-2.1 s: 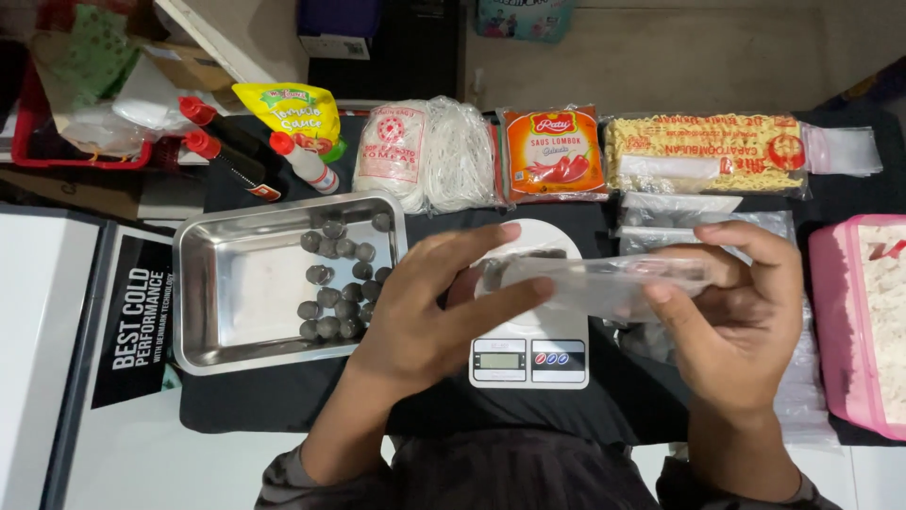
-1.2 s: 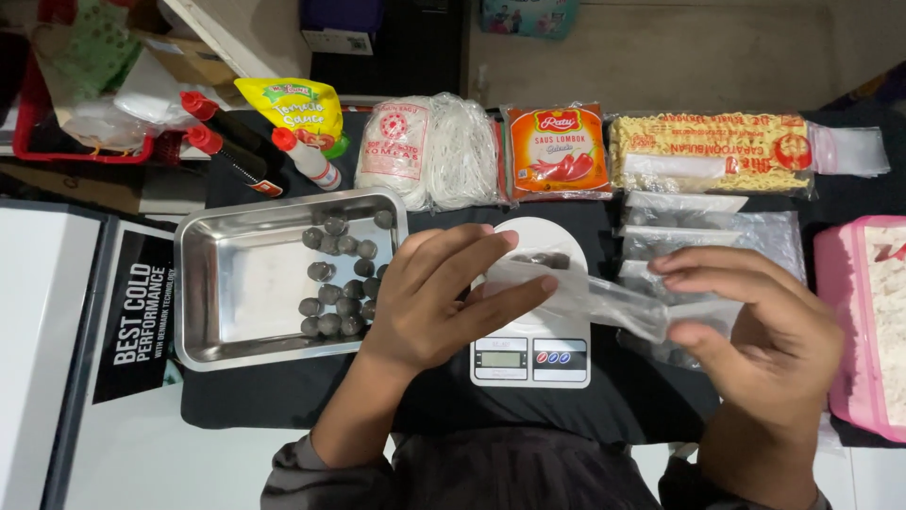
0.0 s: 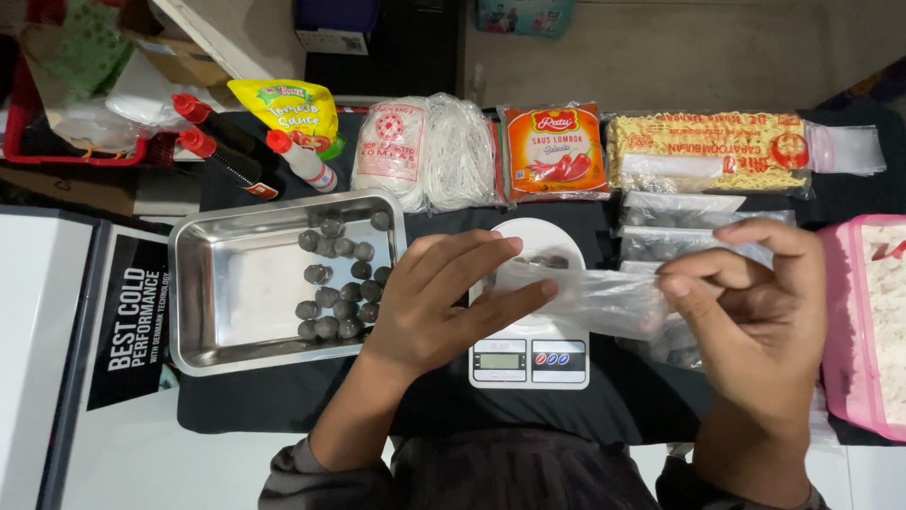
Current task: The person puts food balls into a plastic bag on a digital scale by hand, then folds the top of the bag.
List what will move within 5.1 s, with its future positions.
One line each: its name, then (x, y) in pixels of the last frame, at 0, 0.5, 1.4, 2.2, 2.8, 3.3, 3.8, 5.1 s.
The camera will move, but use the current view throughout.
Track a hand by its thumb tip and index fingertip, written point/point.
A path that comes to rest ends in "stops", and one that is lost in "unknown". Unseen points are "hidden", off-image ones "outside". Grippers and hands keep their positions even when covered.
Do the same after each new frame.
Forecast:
clear plastic bag of dark food balls: (566, 293) (568, 296) (560, 291) (562, 287) (558, 284) (561, 279) (560, 279) (548, 287)
left hand: (517, 277)/(550, 286) (535, 273)/(546, 277) (508, 270)/(530, 274) (527, 277)/(536, 269) (517, 267)/(521, 256) (511, 273)/(509, 252) (515, 276)/(518, 239) (495, 297)/(521, 268)
right hand: (671, 283)/(730, 244) (617, 313)/(621, 287) (645, 289)/(611, 291) (613, 273)/(608, 271) (628, 283)/(611, 268) (612, 319)/(617, 247) (633, 277)/(619, 249) (617, 274)/(607, 255)

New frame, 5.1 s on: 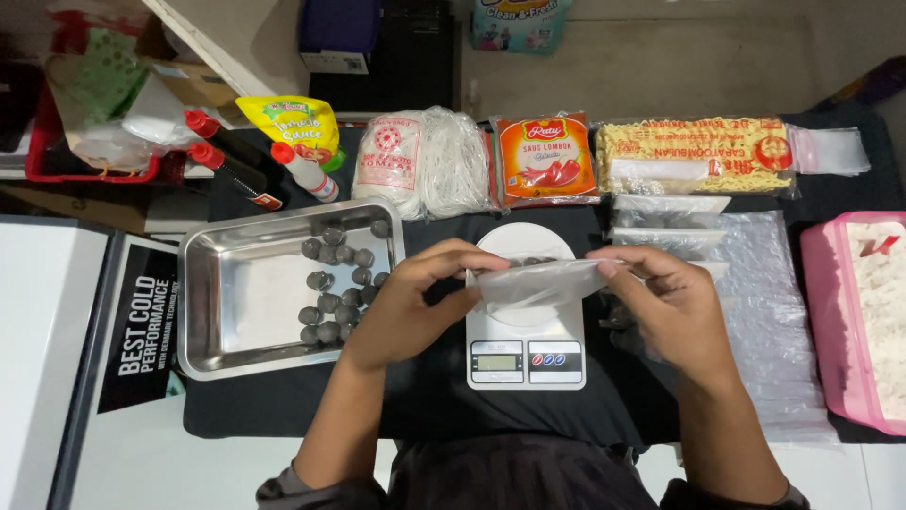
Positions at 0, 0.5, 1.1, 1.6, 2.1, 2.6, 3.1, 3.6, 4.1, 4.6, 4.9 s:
left hand: (486, 292)/(508, 262) (486, 267)/(481, 247) (487, 276)/(485, 253) (487, 266)/(510, 262) (481, 286)/(513, 254) (496, 281)/(499, 244) (489, 270)/(500, 241) (493, 288)/(502, 252) (495, 289)/(521, 282) (492, 271)/(501, 256) (493, 274)/(499, 260)
right hand: (605, 270)/(595, 252) (594, 279)/(589, 261) (608, 269)/(603, 248) (573, 313)/(604, 212) (576, 277)/(573, 268) (587, 266)/(581, 254) (590, 266)/(585, 253) (594, 263)/(595, 277) (603, 249)/(601, 254) (564, 304)/(569, 244) (573, 293)/(582, 232)

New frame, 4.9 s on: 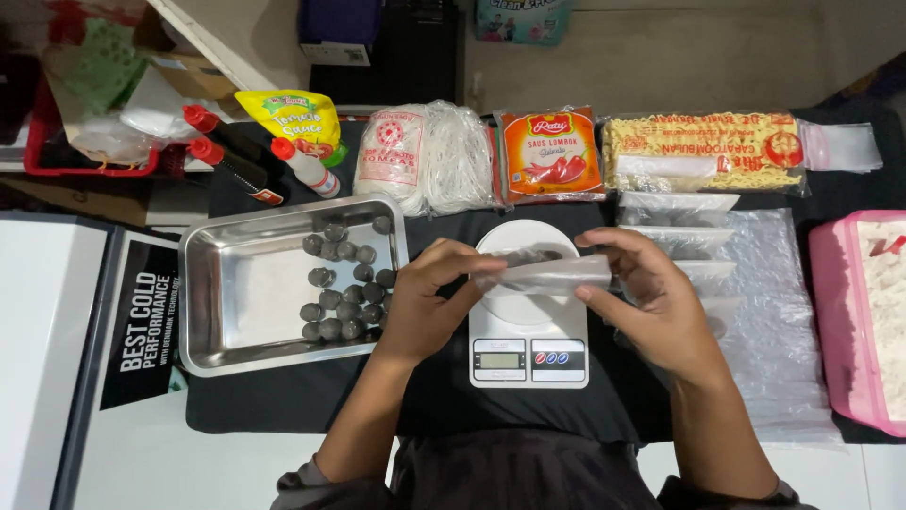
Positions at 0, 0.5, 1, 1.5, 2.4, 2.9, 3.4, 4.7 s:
left hand: (497, 274)/(503, 260) (489, 276)/(497, 246) (508, 276)/(500, 235) (516, 294)/(498, 232) (476, 251)/(504, 240) (482, 269)/(500, 256) (493, 274)/(500, 261) (487, 266)/(510, 255)
right hand: (577, 293)/(588, 232) (578, 276)/(576, 250) (605, 256)/(601, 244) (589, 260)/(584, 253) (599, 254)/(606, 225) (568, 281)/(570, 267) (578, 260)/(575, 258) (576, 279)/(573, 246)

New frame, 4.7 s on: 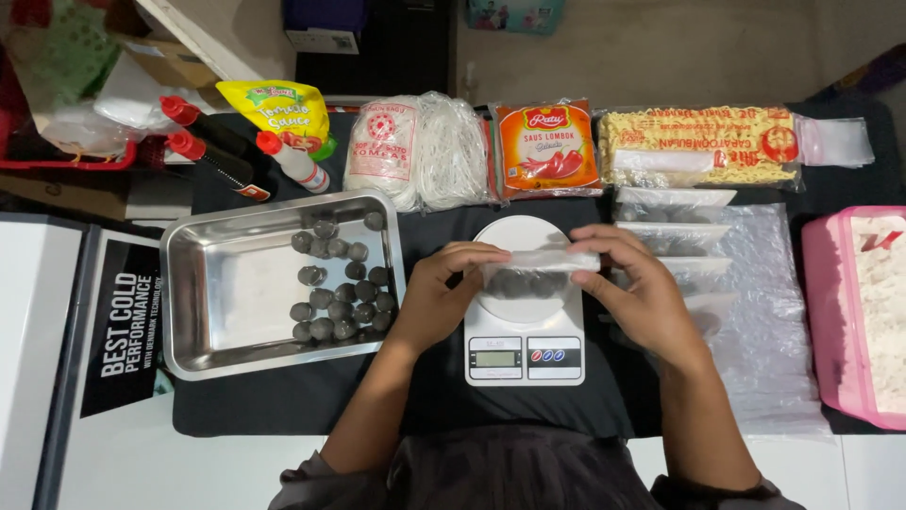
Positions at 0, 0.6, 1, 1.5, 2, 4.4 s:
clear plastic bag of dark food balls: (532, 275) (541, 280) (569, 290) (803, 218) (804, 191) (762, 192)
left hand: (484, 265)/(507, 254) (498, 285)/(513, 245) (522, 270)/(534, 259) (772, 197)/(767, 194) (780, 171)/(771, 185) unknown
right hand: (573, 277)/(571, 244) (595, 246)/(584, 252) (625, 255)/(613, 262) (904, 196)/(900, 189) (892, 158)/(881, 157) unknown

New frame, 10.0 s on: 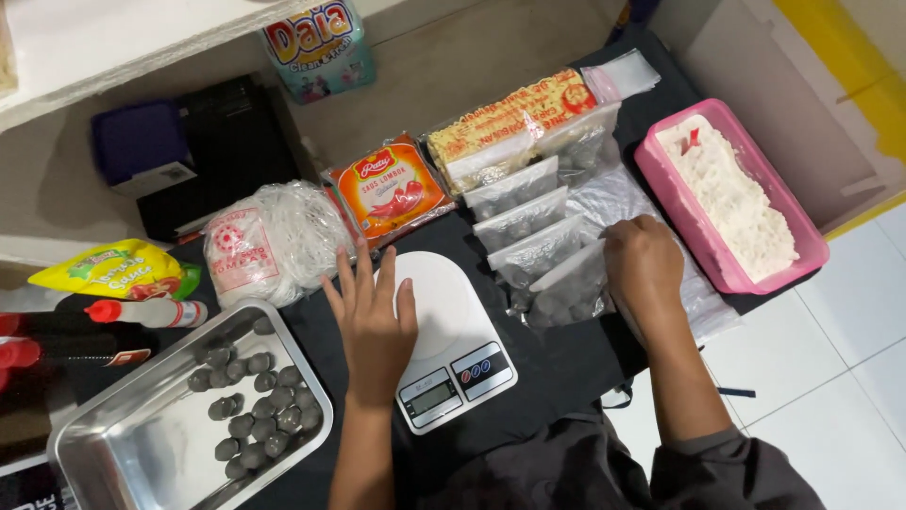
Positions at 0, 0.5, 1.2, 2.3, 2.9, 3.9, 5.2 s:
empty clear plastic bag: (644, 248) (648, 264) (430, 284) (392, 267) (383, 262) (385, 262) (396, 296)
left hand: (406, 279)/(392, 250) (405, 281)/(393, 253) (444, 317)/(445, 284) (372, 284)/(372, 256) (351, 292)/(307, 276) (378, 319)/(373, 312) (411, 328)/(380, 337)
right hand: (611, 241)/(610, 237) (674, 233)/(668, 231) (477, 288)/(466, 251) (425, 352)/(419, 345) (422, 323)/(416, 319) (445, 319)/(443, 315) (438, 311)/(446, 247)

